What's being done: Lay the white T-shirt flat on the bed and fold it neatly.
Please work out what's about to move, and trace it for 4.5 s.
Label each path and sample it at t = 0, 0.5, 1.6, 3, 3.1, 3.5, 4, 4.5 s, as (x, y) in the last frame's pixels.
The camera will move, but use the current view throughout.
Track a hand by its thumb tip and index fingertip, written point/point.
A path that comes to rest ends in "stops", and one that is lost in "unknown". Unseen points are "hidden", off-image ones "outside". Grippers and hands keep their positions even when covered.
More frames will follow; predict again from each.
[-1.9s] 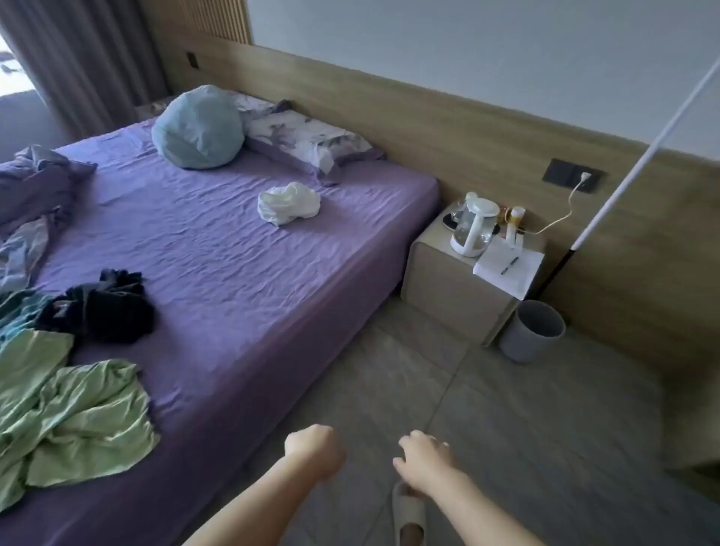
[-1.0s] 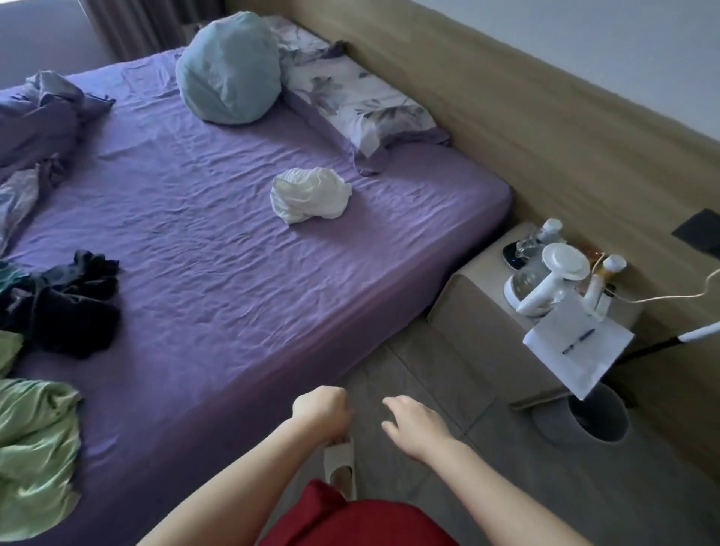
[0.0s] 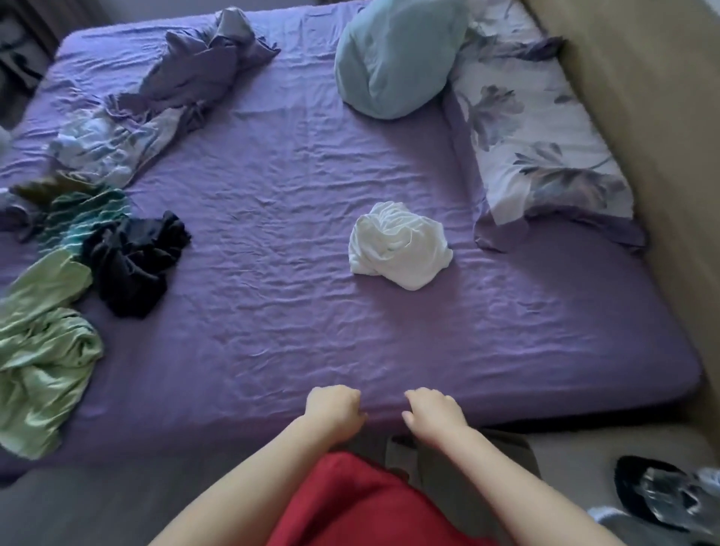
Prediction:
white T-shirt: (398, 245) (398, 245) (395, 244) (338, 183) (325, 176) (257, 190) (267, 200) (344, 219)
left hand: (363, 406)/(351, 401) (344, 317)/(341, 321) (360, 222)/(372, 223) (294, 118)/(277, 106) (292, 98)/(269, 85) (308, 16)/outside outside outside
right hand: (406, 408)/(410, 399) (399, 318)/(404, 314) (416, 234)/(403, 228) (399, 117)/(399, 120) (394, 107)/(390, 106) (294, 87)/(311, 22) (301, 91)/(344, 93) outside

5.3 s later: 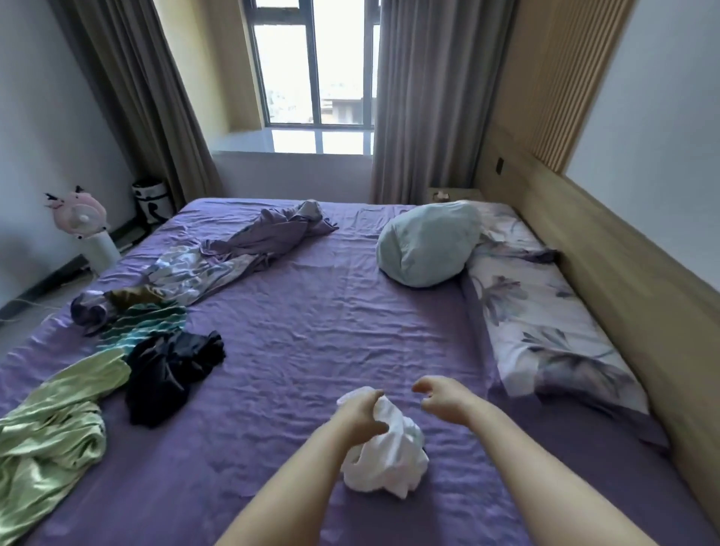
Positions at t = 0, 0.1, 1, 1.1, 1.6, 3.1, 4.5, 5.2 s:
white T-shirt: (388, 450) (388, 442) (375, 440) (376, 436) (377, 370) (361, 308) (230, 415) (240, 472)
left hand: (387, 423)/(382, 385) (378, 429)/(375, 394) (352, 423)/(338, 407) (350, 419)/(346, 409) (368, 347)/(361, 350) (283, 195)/(281, 188) (179, 279)/(170, 288) (242, 308)/(235, 314)
right hand: (426, 400)/(411, 387) (417, 412)/(402, 403) (366, 400)/(360, 397) (365, 399)/(367, 405) (372, 306)/(373, 310) (403, 215)/(429, 212) (369, 328)/(383, 330) (307, 336)/(320, 340)

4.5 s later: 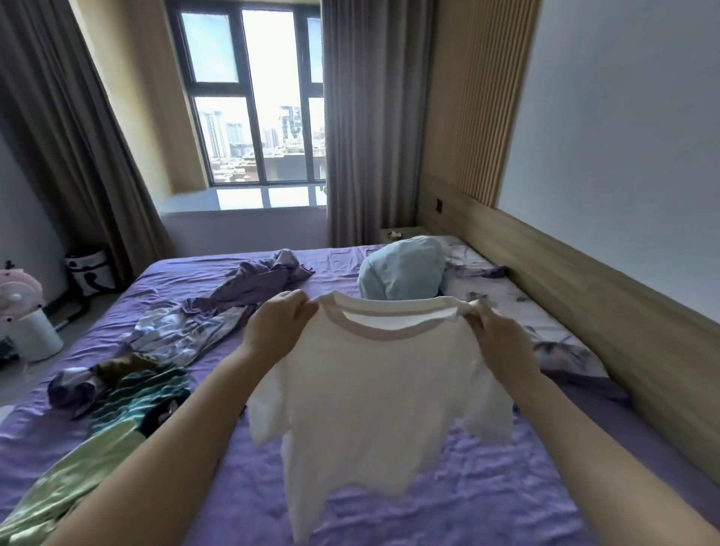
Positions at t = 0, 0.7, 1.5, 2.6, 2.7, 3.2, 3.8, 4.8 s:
white T-shirt: (377, 400) (383, 452) (370, 439) (378, 430) (379, 426) (374, 434) (356, 432) (356, 422)
left hand: (316, 301)/(303, 311) (344, 325)/(333, 333) (330, 374)/(323, 383) (390, 395)/(389, 390) (389, 388)/(387, 386) (386, 398)/(385, 380) (303, 394)/(296, 381) (294, 402)/(288, 408)
right hand: (467, 312)/(472, 315) (405, 335)/(411, 338) (392, 371)/(396, 376) (403, 386)/(407, 382) (408, 385)/(416, 387) (416, 397)/(409, 385) (329, 393)/(316, 387) (308, 415)/(303, 407)

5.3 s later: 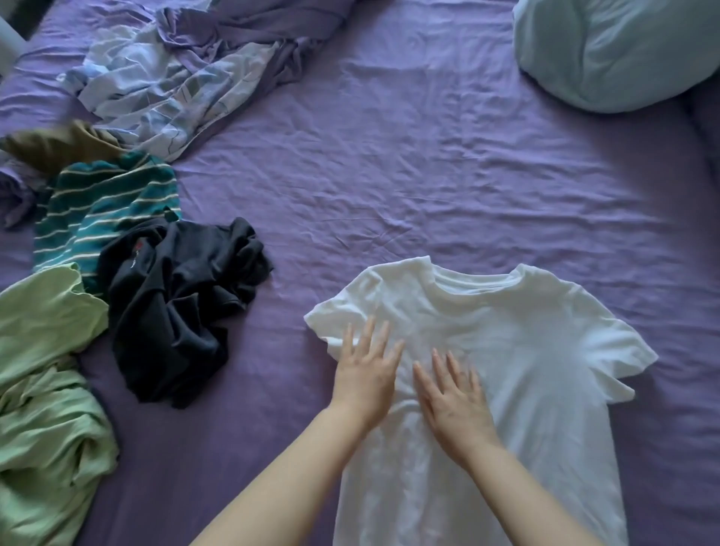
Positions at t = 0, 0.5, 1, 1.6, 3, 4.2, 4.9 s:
white T-shirt: (489, 405) (480, 445) (477, 453) (478, 459) (495, 498) (486, 453) (474, 410)
left hand: (383, 388)/(391, 352) (432, 504)/(437, 457) outside outside outside (430, 497)/(402, 444) (593, 415)/(575, 376)
right hand: (424, 403)/(421, 378) (511, 523)/(501, 482) outside outside outside (473, 527)/(468, 483) (606, 371)/(594, 352)

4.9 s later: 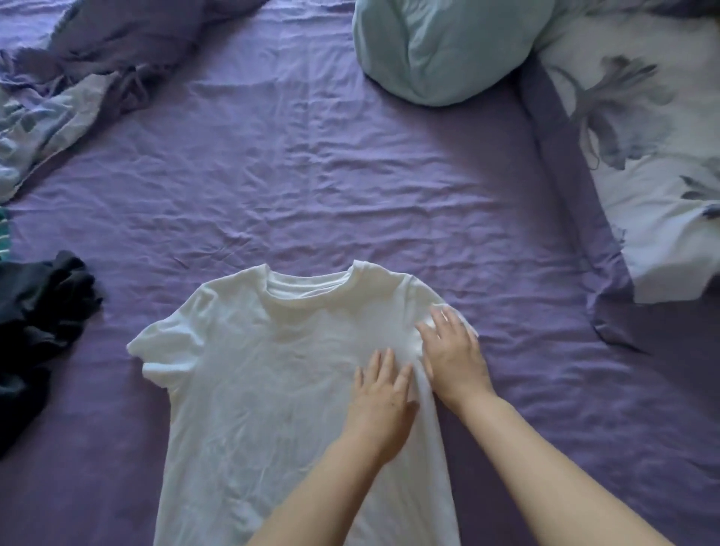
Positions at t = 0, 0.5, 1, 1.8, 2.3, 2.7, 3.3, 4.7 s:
white T-shirt: (304, 417) (304, 401) (316, 407) (303, 410) (285, 413) (281, 407) (258, 395) (286, 398)
left hand: (413, 402)/(405, 365) (432, 390)/(428, 368) (402, 310)/(382, 299) (376, 353)/(399, 329) (369, 354)/(385, 321) (188, 367)/(198, 343) (158, 326)/(138, 330) (236, 400)/(242, 330)
right hand: (429, 356)/(424, 338) (454, 305)/(458, 304) (431, 332)/(426, 316) (400, 431)/(396, 395) (376, 429)/(393, 396) (254, 427)/(258, 397) (181, 385)/(181, 348) (234, 329)/(243, 306)

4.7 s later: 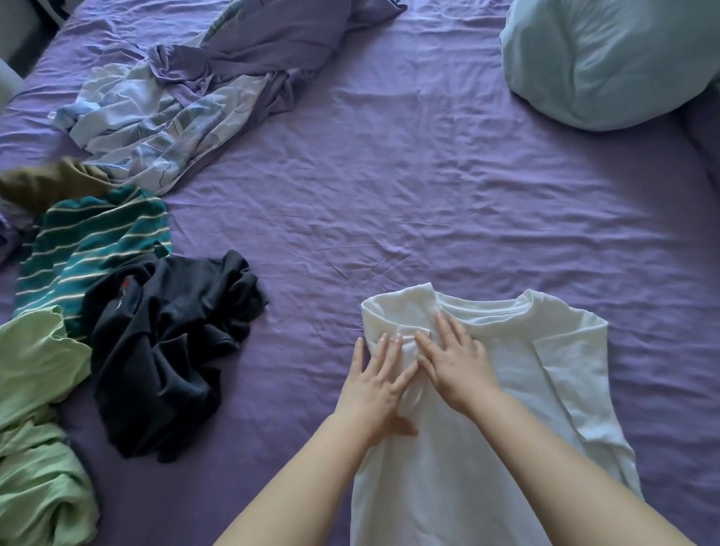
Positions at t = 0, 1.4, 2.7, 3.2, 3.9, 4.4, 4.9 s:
white T-shirt: (489, 433) (507, 521) outside (516, 510) (503, 420) (484, 383) (476, 387)
left hand: (417, 424)/(418, 350) outside outside outside (365, 358)/(364, 363) (354, 289)/(350, 294) (504, 347)/(486, 317)
right hand: (415, 349)/(413, 324) outside outside outside (671, 424)/(660, 412) (602, 299)/(606, 294) (518, 326)/(516, 312)

